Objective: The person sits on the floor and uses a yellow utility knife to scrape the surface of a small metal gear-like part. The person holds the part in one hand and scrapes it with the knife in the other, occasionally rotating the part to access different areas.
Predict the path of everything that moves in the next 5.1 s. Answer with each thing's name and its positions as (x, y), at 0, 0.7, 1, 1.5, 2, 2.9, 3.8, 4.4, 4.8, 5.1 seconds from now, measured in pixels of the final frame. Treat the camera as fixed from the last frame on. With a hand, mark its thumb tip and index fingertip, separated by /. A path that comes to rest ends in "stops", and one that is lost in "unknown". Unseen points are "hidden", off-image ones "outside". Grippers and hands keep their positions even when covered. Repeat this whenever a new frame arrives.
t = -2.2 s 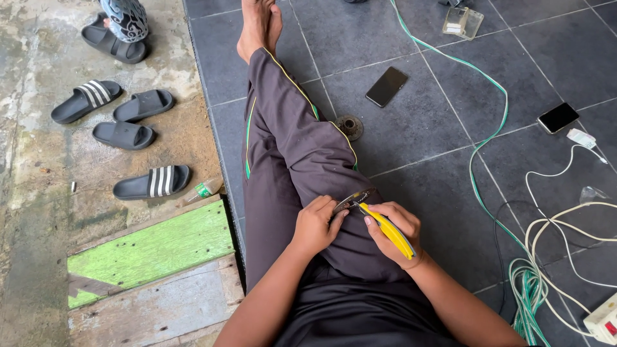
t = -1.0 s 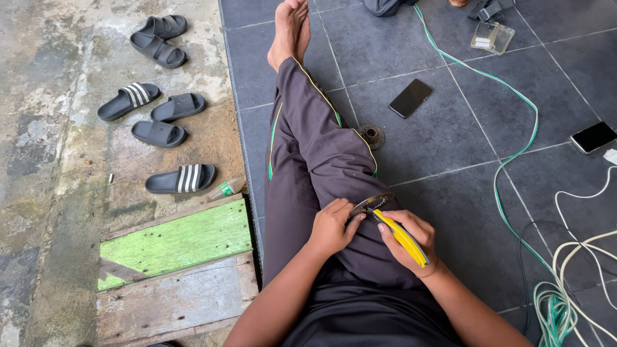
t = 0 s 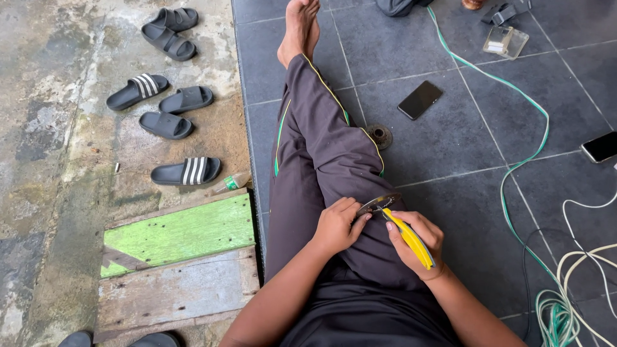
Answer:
left hand: (369, 215)/(361, 216) (368, 215)/(359, 218) (367, 215)/(361, 217) (367, 215)/(360, 216) (365, 210)/(361, 211) (365, 212)/(365, 205) stops

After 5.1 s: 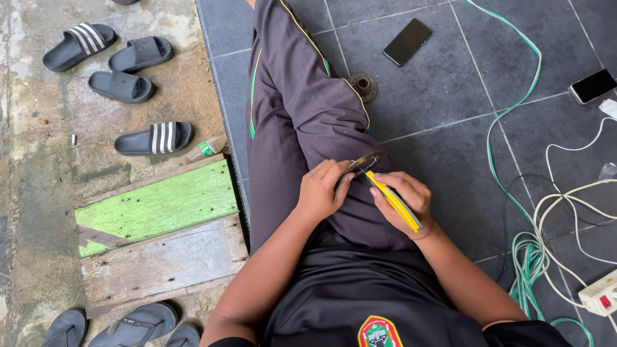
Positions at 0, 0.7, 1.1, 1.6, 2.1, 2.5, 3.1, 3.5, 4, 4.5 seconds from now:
yellow utility knife: (394, 200) (393, 202) (395, 201) (415, 208) (435, 214) (408, 196) (395, 199) (393, 200) (392, 200) (397, 195)
toothed metal ring: (362, 165) (362, 165) (359, 165) (372, 168) (356, 164) (352, 155) (352, 162) (355, 168) (355, 167) (353, 161)
left hand: (351, 173)/(352, 165) (349, 173)/(349, 167) (347, 172)/(348, 166) (358, 175)/(359, 172) (341, 171)/(343, 167) (340, 165)/(342, 158) (341, 169)/(344, 163) (348, 176)/(352, 168) (348, 176)/(352, 167) (342, 171)/(342, 162)
right hand: (373, 189)/(374, 179) (373, 188)/(373, 179) (376, 187)/(377, 178) (395, 192)/(397, 181) (418, 200)/(406, 184) (396, 187)/(385, 176) (378, 189)/(376, 177) (376, 190)/(374, 180) (375, 189)/(372, 180) (381, 187)/(381, 173)

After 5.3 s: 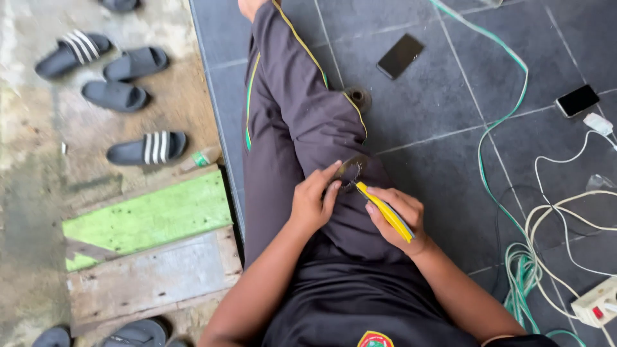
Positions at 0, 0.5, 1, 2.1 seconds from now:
left hand: (337, 182)/(340, 162) (338, 183)/(344, 164) (338, 184)/(346, 164) (342, 186)/(340, 181)

